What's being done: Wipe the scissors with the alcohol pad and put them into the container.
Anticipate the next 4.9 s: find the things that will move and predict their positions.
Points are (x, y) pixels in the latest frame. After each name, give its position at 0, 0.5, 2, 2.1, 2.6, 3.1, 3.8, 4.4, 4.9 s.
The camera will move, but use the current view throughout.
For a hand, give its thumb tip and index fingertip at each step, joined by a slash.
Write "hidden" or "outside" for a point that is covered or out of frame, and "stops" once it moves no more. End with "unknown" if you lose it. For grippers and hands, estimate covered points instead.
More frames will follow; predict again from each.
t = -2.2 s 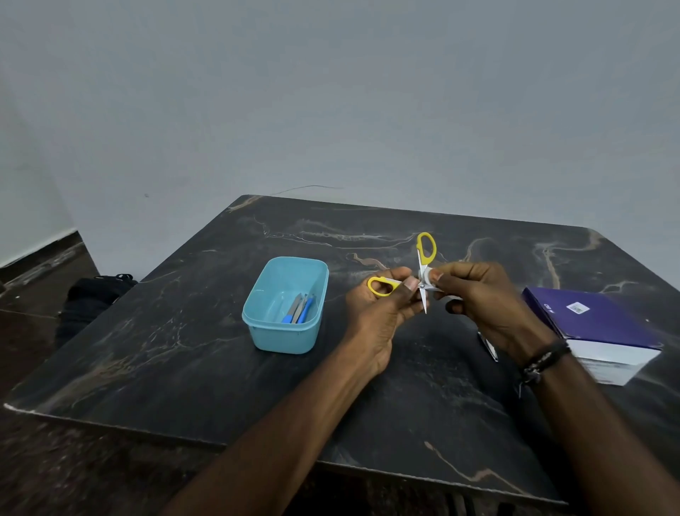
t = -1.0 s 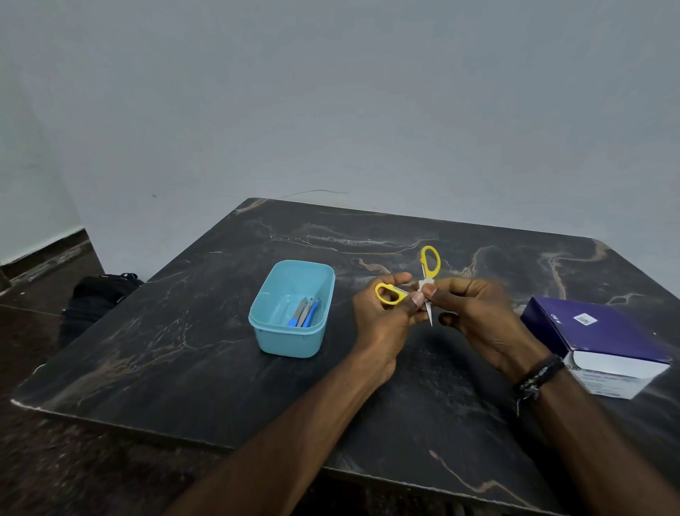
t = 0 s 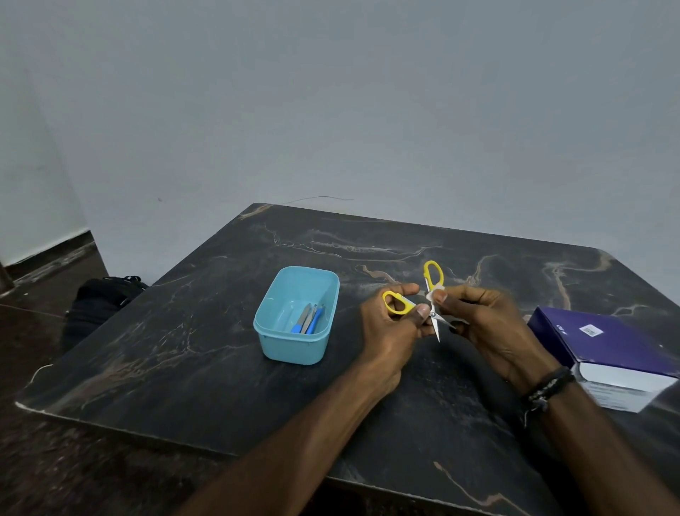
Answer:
yellow-handled scissors: (425, 302) (427, 307) (400, 282) (397, 284) (398, 284) (402, 278) (418, 291) (424, 294) (437, 296)
white alcohol pad: (435, 294) (440, 292) (435, 300) (433, 300) (441, 300) (426, 325) (423, 323) (431, 312) (432, 309)
left hand: (428, 310)/(421, 290) (433, 313)/(434, 292) (410, 282)/(412, 288) (416, 285)/(415, 287) (416, 289)/(415, 298) (410, 284)/(415, 293) (419, 296)/(424, 298) (421, 309)/(433, 304) (432, 315)/(442, 303)
right hand: (434, 296)/(426, 297) (436, 291)/(432, 304) (435, 300)/(428, 306) (435, 300)/(428, 307) (438, 297)/(434, 303) (427, 322)/(423, 324) (423, 320)/(417, 325) (431, 314)/(424, 315) (432, 304)/(428, 315)

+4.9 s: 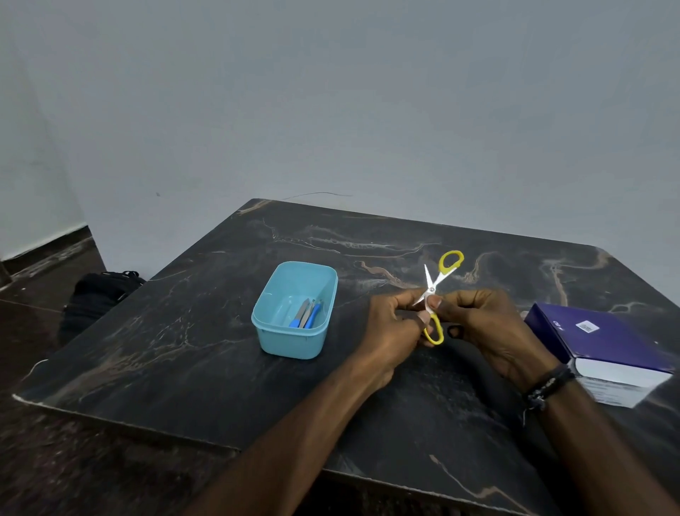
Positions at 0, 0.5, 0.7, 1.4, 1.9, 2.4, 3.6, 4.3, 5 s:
yellow-handled scissors: (435, 291) (436, 288) (434, 289) (432, 293) (435, 299) (433, 301) (442, 311) (412, 283) (390, 281)
white alcohol pad: (430, 304) (436, 294) (441, 286) (439, 285) (433, 289) (429, 288) (453, 280) (437, 295) (411, 301)
left hand: (430, 310)/(440, 298) (426, 311)/(440, 300) (425, 316)/(438, 304) (426, 302)/(430, 303) (431, 301)/(433, 310) (428, 302)/(431, 312) (438, 312)/(440, 322) (404, 281)/(404, 285) (397, 278)/(404, 283)
right hand: (430, 300)/(425, 310) (434, 291)/(431, 299) (441, 287)/(439, 294) (440, 286)/(434, 291) (433, 290)/(426, 302) (431, 289)/(428, 300) (450, 280)/(447, 283) (439, 295)/(434, 294) (416, 305)/(407, 304)

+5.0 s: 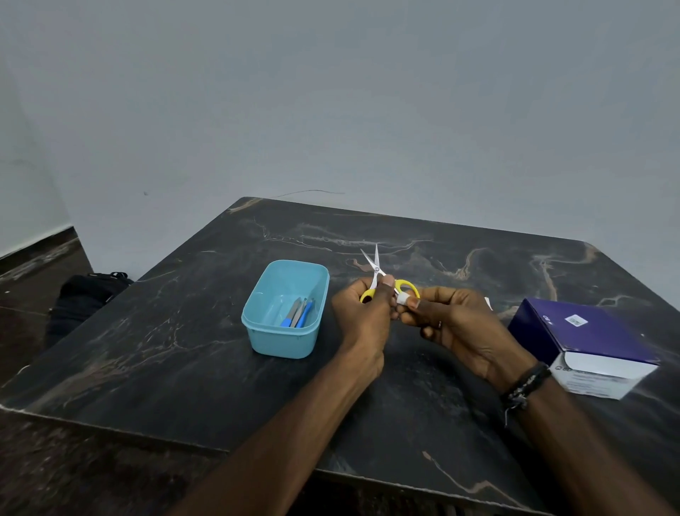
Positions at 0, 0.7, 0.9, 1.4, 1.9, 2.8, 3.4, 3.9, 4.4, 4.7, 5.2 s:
yellow-handled scissors: (381, 279) (378, 278) (377, 279) (382, 281) (383, 281) (402, 291) (411, 300) (408, 287) (388, 280) (393, 279) (409, 290)
white alcohol pad: (403, 299) (407, 296) (407, 302) (413, 311) (415, 307) (419, 298) (419, 312) (419, 301) (412, 298) (421, 291) (418, 293)
left hand: (389, 276)/(396, 281) (386, 278)/(396, 281) (384, 276)/(397, 281) (390, 279)/(399, 288) (390, 279)/(400, 288) (402, 290)/(407, 307) (413, 295)/(422, 308) (409, 280)/(415, 294) (397, 276)/(399, 275) (398, 275)/(403, 282) (407, 280)/(420, 289)
right hand: (408, 302)/(399, 301) (409, 297)/(407, 303) (410, 303)/(402, 306) (414, 301)/(414, 290) (414, 302)/(409, 310) (418, 306)/(408, 311) (414, 323)/(414, 330) (417, 310)/(417, 320) (406, 307)/(402, 312) (412, 295)/(406, 306) (416, 300)/(410, 313)

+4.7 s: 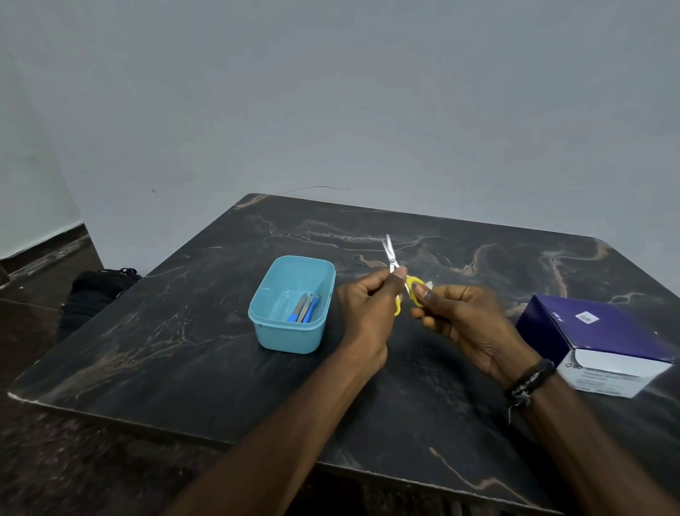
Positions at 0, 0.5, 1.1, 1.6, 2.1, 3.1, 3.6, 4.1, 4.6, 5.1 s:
yellow-handled scissors: (399, 275) (415, 285) (415, 286) (423, 278) (419, 281) (433, 296) (434, 297) (427, 293) (426, 290) (432, 294)
white alcohol pad: (428, 286) (425, 289) (423, 292) (433, 282) (426, 292) (432, 285) (436, 282) (435, 277) (442, 277) (440, 274)
left hand: (404, 271)/(409, 277) (413, 276)/(427, 284) (411, 277)/(426, 283) (415, 283)/(418, 270) (415, 287)/(416, 275) (430, 299)/(422, 298) (431, 302)/(424, 300) (427, 300)/(420, 299) (426, 295)/(420, 296) (433, 298)/(423, 297)
right hand: (418, 291)/(412, 302) (423, 296)/(417, 308) (418, 297)/(413, 297) (428, 289)/(422, 299) (427, 296)/(420, 306) (431, 285)/(426, 295) (434, 280)/(427, 292) (437, 279)/(427, 284) (446, 276)/(436, 277) (445, 276)/(432, 280)

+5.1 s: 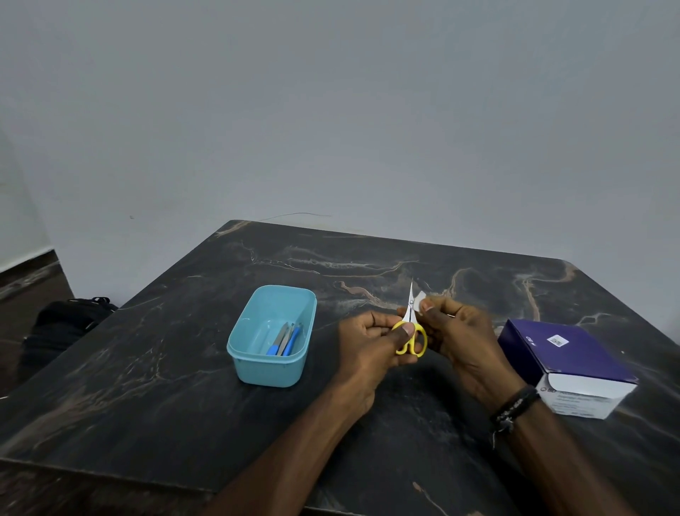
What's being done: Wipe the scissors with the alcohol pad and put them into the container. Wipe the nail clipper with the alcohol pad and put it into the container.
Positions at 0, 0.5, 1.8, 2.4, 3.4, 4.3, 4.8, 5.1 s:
yellow-handled scissors: (410, 322) (413, 338) (405, 319) (278, 308) (270, 346) stops
white alcohol pad: (419, 301) (421, 300) (479, 272) (468, 276) (523, 265) (471, 278) hidden hidden
metal nail clipper: hidden hidden (475, 377) (475, 377) (475, 377) (419, 326) (401, 312) (403, 321)
left hand: (412, 326)/(403, 325) (417, 337)/(409, 333) (403, 321)/(407, 307) (289, 278)/(260, 301) (420, 308)/(428, 306) (431, 315)/(422, 309) (408, 297)/(402, 300) (406, 298)/(401, 304)
right hand: (423, 303)/(411, 307) (420, 303)/(410, 305) (480, 272)/(470, 273) (473, 274)/(460, 274) (532, 263)/(533, 258) (480, 277)/(483, 268) (402, 314)/(402, 324) (409, 316)/(408, 332)

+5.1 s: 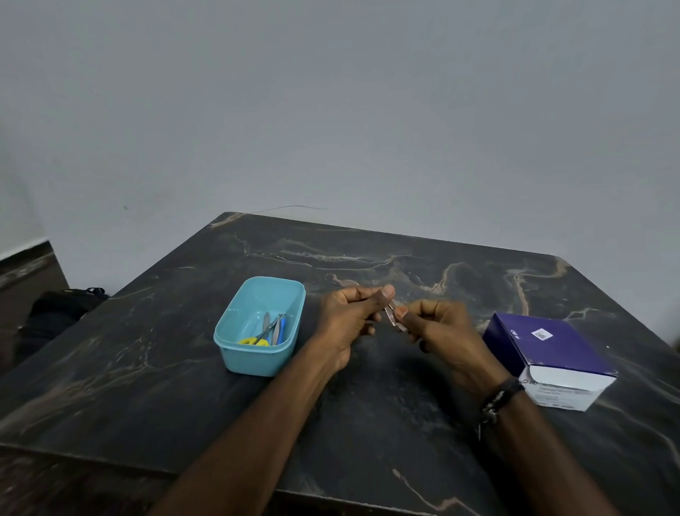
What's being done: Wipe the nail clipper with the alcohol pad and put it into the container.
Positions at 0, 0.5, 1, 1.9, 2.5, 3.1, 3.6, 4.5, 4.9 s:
white alcohol pad: hidden hidden (421, 296) (408, 317) (410, 307) (407, 307) (411, 300) (411, 301) (408, 309)
metal nail clipper: (390, 313) (403, 333) (403, 317) (398, 318) (402, 318) (403, 319) (404, 325) stops
left hand: (393, 290)/(389, 296) (415, 323)/(412, 325) (409, 321)/(409, 311) (406, 318)/(400, 294) (404, 321)/(408, 291) (403, 319)/(407, 290) (408, 319)/(408, 304) (410, 322)/(407, 321) (411, 323)/(407, 322)
right hand: (396, 309)/(395, 324) (415, 297)/(412, 314) (422, 298)/(424, 292) (409, 308)/(410, 304) (421, 305)/(417, 297) (406, 306)/(405, 311) (411, 299)/(403, 302) (409, 301)/(404, 304) (406, 309)/(403, 314)

